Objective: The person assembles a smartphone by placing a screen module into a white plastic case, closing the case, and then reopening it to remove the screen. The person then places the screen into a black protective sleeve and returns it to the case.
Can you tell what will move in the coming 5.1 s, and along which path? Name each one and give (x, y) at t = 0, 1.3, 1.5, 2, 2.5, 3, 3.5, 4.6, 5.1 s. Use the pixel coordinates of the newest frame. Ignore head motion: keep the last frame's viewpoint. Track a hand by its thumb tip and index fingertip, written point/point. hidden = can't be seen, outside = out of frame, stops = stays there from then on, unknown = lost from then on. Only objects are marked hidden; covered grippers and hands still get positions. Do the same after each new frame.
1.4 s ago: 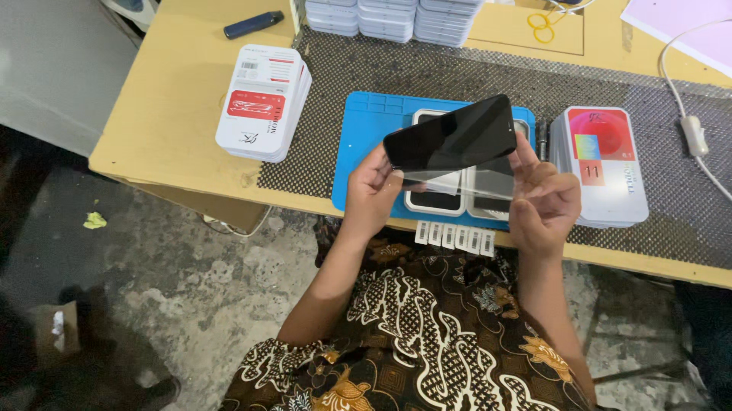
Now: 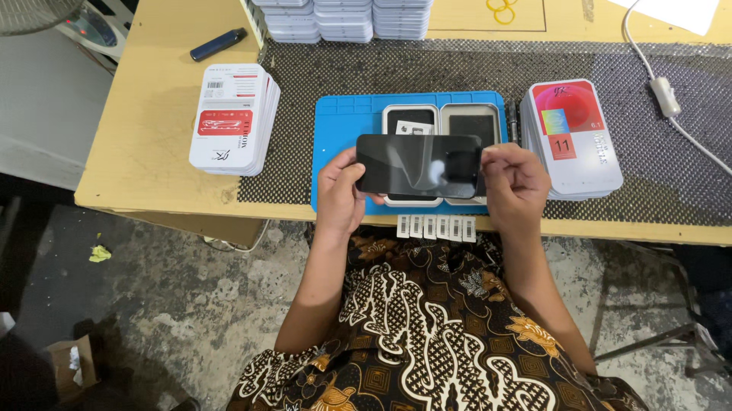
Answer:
black phone screen module: (419, 164) (421, 179) (421, 183) (421, 187) (415, 194) (415, 195) (421, 193) (425, 149) (409, 132)
clear protective film: (432, 163) (424, 184) (423, 177) (426, 168) (428, 173) (430, 179) (427, 177) (429, 148) (412, 129)
left hand: (361, 168)/(373, 148) (373, 156)/(385, 160) (368, 161)/(380, 168) (370, 167)/(377, 170) (370, 166)/(377, 170) (375, 167)/(383, 172) (370, 164)/(379, 168) (364, 154)/(374, 146) (363, 154)/(372, 141)
right hand: (489, 162)/(492, 153) (483, 169)/(480, 170) (487, 166)/(485, 167) (489, 164)/(488, 167) (490, 162)/(488, 167) (493, 169)/(493, 173) (492, 172)/(491, 177) (464, 208)/(448, 184) (385, 215)/(375, 143)

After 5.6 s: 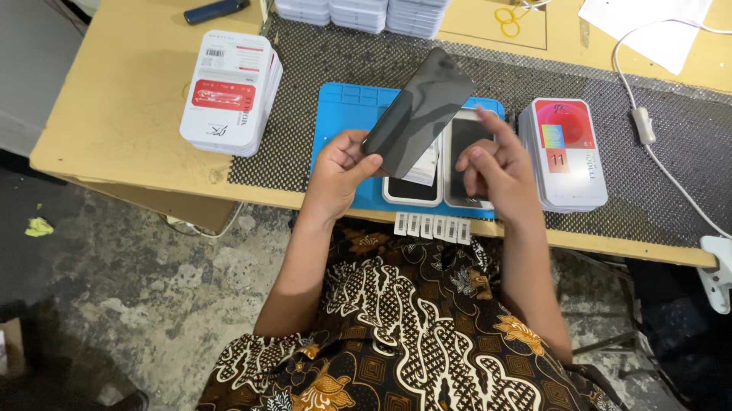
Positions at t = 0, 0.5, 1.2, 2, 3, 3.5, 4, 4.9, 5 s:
black phone screen module: (417, 112) (445, 133) (444, 141) (460, 166) (463, 168) (458, 169) (456, 165) (451, 173) (453, 176)
clear protective film: (420, 112) (448, 131) (446, 139) (463, 164) (465, 166) (461, 167) (459, 164) hidden hidden
left hand: (381, 157)/(377, 137) (408, 178)/(400, 157) (407, 180)/(402, 159) (419, 203)/(417, 179) (417, 202)/(416, 179) (417, 203)/(418, 180) (416, 201)/(414, 177) (412, 207)/(409, 184) (409, 205)/(407, 182)
right hand: (476, 153)/(479, 111) (470, 143)/(465, 157) (446, 172)/(470, 165) (462, 165)/(469, 137) (483, 152)/(474, 139) (506, 150)/(465, 135) (513, 151)/(479, 129) (514, 152)/(481, 138) (530, 149)/(488, 139)

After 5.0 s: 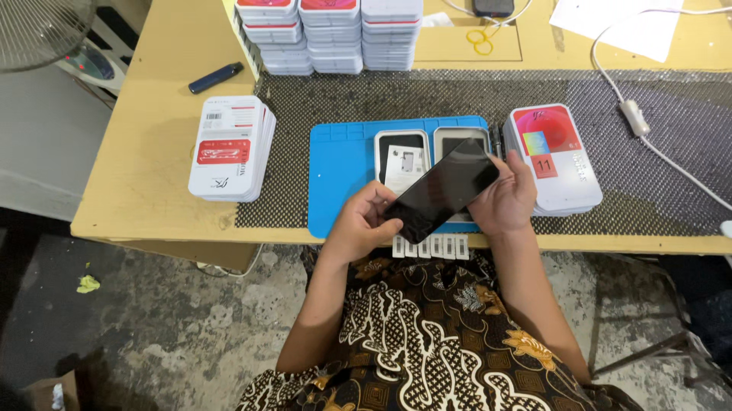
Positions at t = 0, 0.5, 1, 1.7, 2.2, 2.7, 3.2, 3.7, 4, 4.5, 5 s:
black phone screen module: (441, 191) (429, 190) (430, 193) (430, 196) (430, 194) (426, 196) (429, 196) (426, 194) (423, 181) (427, 183) (418, 158)
left hand: (403, 224)/(398, 202) (386, 205)/(386, 188) (387, 209)/(387, 191) (391, 209)/(392, 195) (392, 211)/(394, 195) (383, 206)/(386, 193) (388, 208)/(389, 196) (386, 205)/(386, 191) (382, 198)/(381, 186) (385, 202)/(383, 186) (382, 193)/(375, 175)
right hand: (513, 155)/(470, 151) (459, 174)/(456, 166) (473, 164)/(462, 177) (476, 163)/(459, 168) (476, 156)/(462, 173) (492, 157)/(445, 154) (476, 168)/(449, 156) (504, 150)/(448, 157) (473, 163)/(454, 167) (487, 154)/(461, 168) (460, 177)/(440, 162)

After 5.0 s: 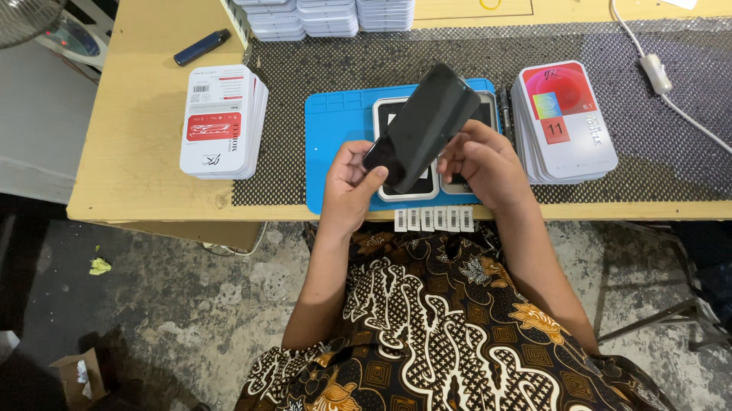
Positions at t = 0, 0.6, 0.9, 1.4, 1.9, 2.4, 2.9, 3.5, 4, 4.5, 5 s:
black phone screen module: (421, 128) (437, 129) (427, 133) (392, 140) (402, 154) (406, 158) (408, 159) (410, 159) (421, 166) (413, 159) (407, 147)
left hand: (384, 168)/(376, 149) (406, 174)/(384, 127) (429, 194)/(399, 133) (383, 184)/(402, 153) (389, 181)/(400, 149) (389, 187)/(402, 153) (393, 186)/(409, 155) (392, 188)/(407, 157) (401, 195)/(421, 165) (395, 189)/(414, 164) (397, 181)/(379, 122)
right hand: (466, 147)/(445, 131) (460, 149)/(465, 119) (444, 157)/(452, 122) (422, 190)/(408, 144) (463, 144)/(451, 120) (467, 139)/(452, 124) (471, 136)/(455, 125) (472, 136)/(455, 129) (461, 137)/(466, 138) (436, 157)/(444, 158) (419, 184)/(428, 177)

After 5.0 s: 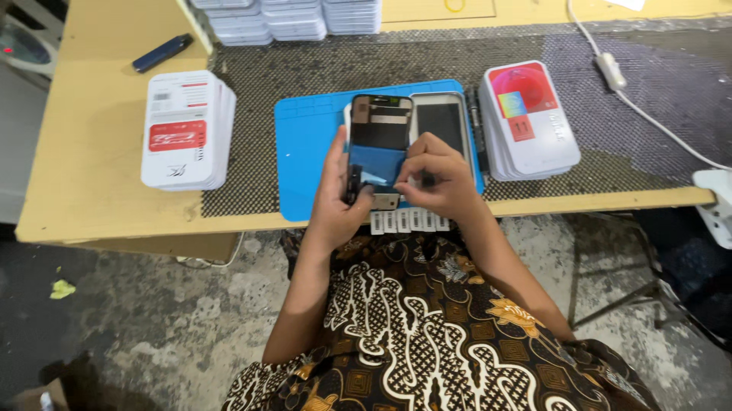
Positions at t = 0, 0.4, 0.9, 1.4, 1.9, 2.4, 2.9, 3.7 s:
white barcode sticker: (441, 221) (441, 221) (441, 221) (441, 221) (440, 218) (433, 196) (391, 153) (386, 145)
left hand: (369, 185)/(347, 126) (363, 192)/(375, 159) (358, 190)/(369, 159) (362, 197)/(369, 162) (356, 194)/(366, 161) stops
right hand: (391, 187)/(399, 180) (405, 178)/(409, 176) (462, 255)/(443, 238) (471, 249)/(449, 228) (474, 246)/(451, 225) (455, 216)/(451, 204) (395, 163)/(397, 151) (387, 157)/(393, 142)

